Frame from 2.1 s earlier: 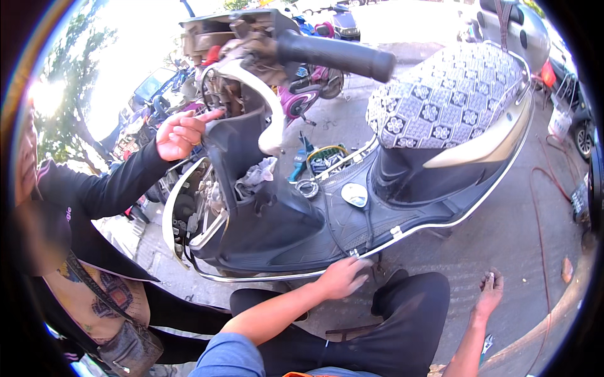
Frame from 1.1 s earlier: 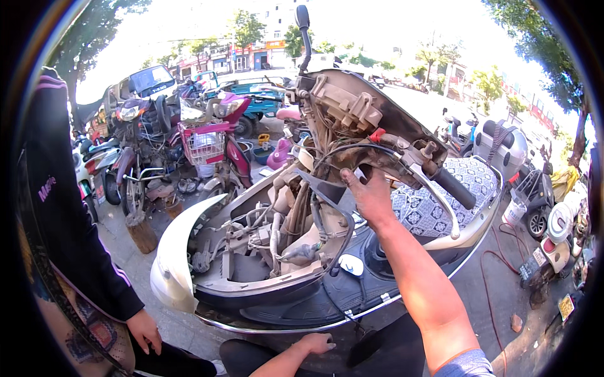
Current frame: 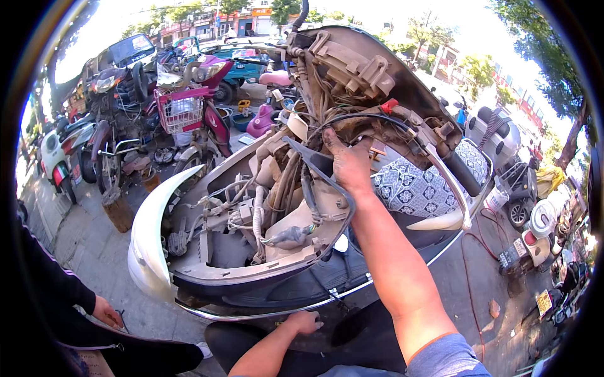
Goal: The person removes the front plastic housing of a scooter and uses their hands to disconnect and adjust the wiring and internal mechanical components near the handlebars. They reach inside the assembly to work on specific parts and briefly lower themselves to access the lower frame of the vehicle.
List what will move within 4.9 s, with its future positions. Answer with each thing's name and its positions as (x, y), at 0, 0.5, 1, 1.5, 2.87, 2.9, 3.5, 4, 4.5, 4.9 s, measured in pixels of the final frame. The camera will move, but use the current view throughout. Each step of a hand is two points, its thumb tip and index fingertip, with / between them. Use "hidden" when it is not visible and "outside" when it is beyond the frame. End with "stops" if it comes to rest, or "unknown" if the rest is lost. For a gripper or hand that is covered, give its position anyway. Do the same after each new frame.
scooter handlebar assembly: (366, 90) (364, 92) (365, 94) (383, 95) (378, 96) (379, 96) (379, 93) (360, 105) stops
left hand: (323, 324)/(317, 319) (322, 325)/(316, 319) (321, 326)/(316, 320) (315, 325)/(310, 319) (326, 342)/(323, 334) (332, 348)/(331, 339) (240, 44)/(252, 69) (246, 28)/(271, 35) (254, 51)/(281, 60) (278, 92)/(288, 97)
right hand: (326, 127)/(356, 124) (330, 131)/(352, 124) (329, 129)/(359, 131) (358, 249)/(361, 232) (429, 161)/(427, 152) (428, 161)/(429, 151) (442, 189)/(440, 158) (440, 196)/(433, 147) (437, 190)/(435, 163) (439, 190)/(432, 159)

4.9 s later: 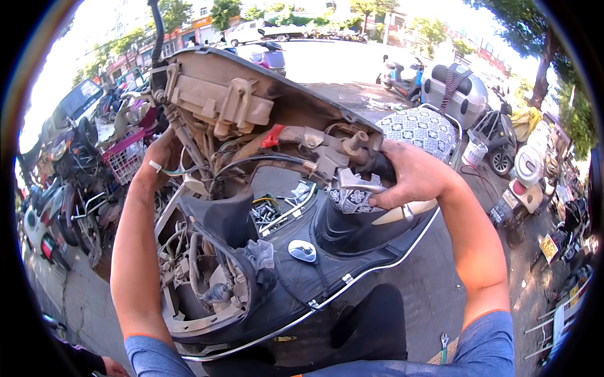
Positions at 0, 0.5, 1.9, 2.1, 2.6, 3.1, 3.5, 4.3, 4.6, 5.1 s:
scooter handlebar assembly: (251, 121) (235, 128) (243, 128) (243, 128) (241, 127) (248, 120) (251, 120) (257, 118) stops
left hand: (180, 132)/(195, 131) (195, 99)/(216, 94) (126, 100)/(150, 88) (125, 97)/(155, 83) (133, 92)/(157, 80) (139, 87)/(169, 81) (136, 86)/(170, 76) (134, 87)/(166, 80) (136, 89)/(167, 79) (134, 87)/(162, 76)

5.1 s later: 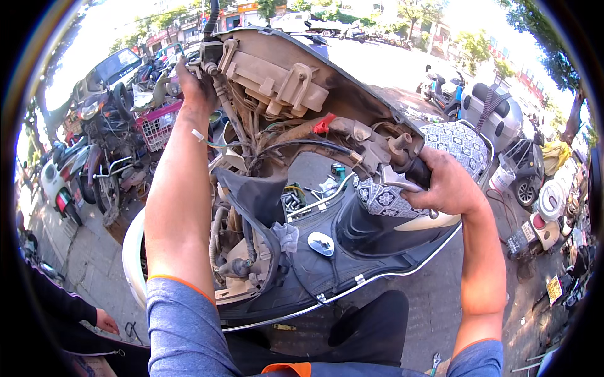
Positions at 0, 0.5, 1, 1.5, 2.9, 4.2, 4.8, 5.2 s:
scooter handlebar assembly: (303, 105) (301, 104) (305, 107) (289, 109) (301, 106) (301, 106) (302, 103) (297, 102)
left hand: (181, 57)/(211, 50) (180, 56)/(211, 50) (178, 56)/(211, 48) (179, 63)/(202, 54) (216, 190)/(218, 181) (240, 201)/(248, 182) (255, 194)/(262, 190) (248, 181)/(257, 184)
right hand: (405, 195)/(406, 164) (404, 193)/(407, 165) (408, 199)/(406, 163) (400, 198)/(405, 166) (473, 246)/(471, 232) (267, 165)/(273, 162) (290, 165)/(297, 155) (274, 172)/(286, 156)

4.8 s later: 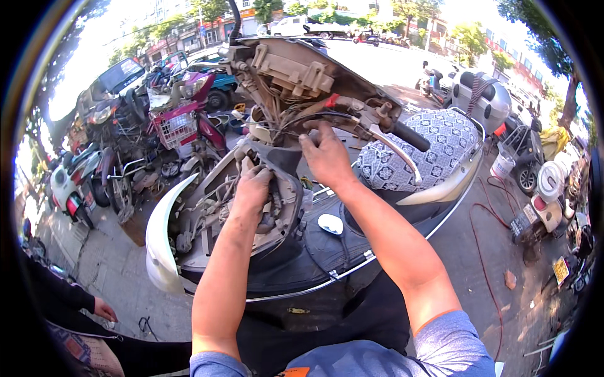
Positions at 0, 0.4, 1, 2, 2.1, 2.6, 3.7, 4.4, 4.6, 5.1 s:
scooter handlebar assembly: (313, 90) (310, 90) (312, 89) (328, 89) (332, 91) (340, 98) (310, 89) stops
left hand: (277, 166)/(282, 165) (270, 158)/(277, 162) (266, 163)/(270, 165) (273, 164)/(280, 171) (271, 165)/(279, 172) (271, 168)/(279, 169) (271, 153)/(280, 153) (286, 196)/(282, 201) (281, 195)/(283, 208) (287, 210)/(270, 212)
right hand: (305, 139)/(311, 132) (294, 143)/(303, 132) (301, 149)/(307, 153) (308, 126)/(303, 122) (302, 118)/(298, 115) (313, 111)/(309, 110) (269, 162)/(278, 155) (294, 149)/(303, 137) (300, 160)/(306, 145) (297, 166)/(301, 153)

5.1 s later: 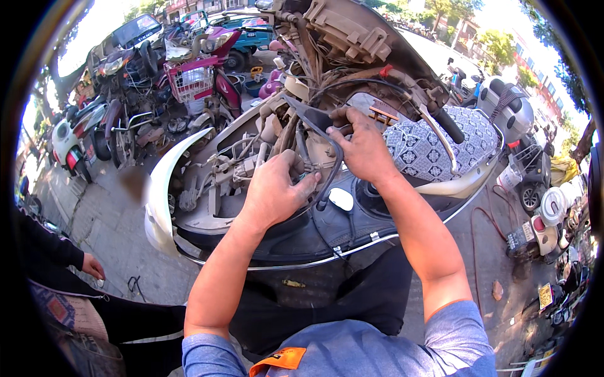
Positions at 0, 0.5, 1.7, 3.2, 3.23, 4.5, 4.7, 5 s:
scooter handlebar assembly: (363, 55) (363, 55) (364, 54) (345, 41) (347, 41) (322, 37) (350, 41) (342, 41)
left hand: (314, 177)/(294, 177) (290, 160)/(294, 167) (286, 132)/(277, 128) (308, 133)/(300, 134) (307, 129)/(297, 134) (308, 85)/(287, 94) (315, 91)/(303, 98) (307, 86)/(294, 91)
right hand: (330, 132)/(335, 119) (344, 106)/(350, 108) (447, 118)/(449, 114) (423, 111)/(423, 75) (422, 112)/(425, 76) (421, 241)/(397, 230) (388, 251)/(392, 236) (389, 251)/(390, 240)

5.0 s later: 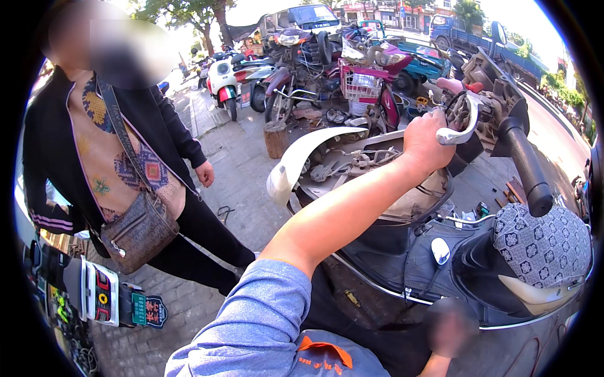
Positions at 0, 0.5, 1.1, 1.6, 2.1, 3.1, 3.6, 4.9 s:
scooter handlebar assembly: (489, 99) (479, 88) (474, 97) stops
left hand: (451, 129)/(440, 129) (439, 111)/(433, 118) (440, 136)/(436, 126) (424, 135)/(422, 124) (211, 78)/(224, 79) (189, 87)/(194, 85) (170, 89)/(177, 89) (165, 92)/(169, 92)
right hand: (444, 318)/(452, 309) (440, 320)/(450, 307) (440, 320)/(450, 307) (439, 317)/(454, 300) (464, 315)/(451, 301) stops

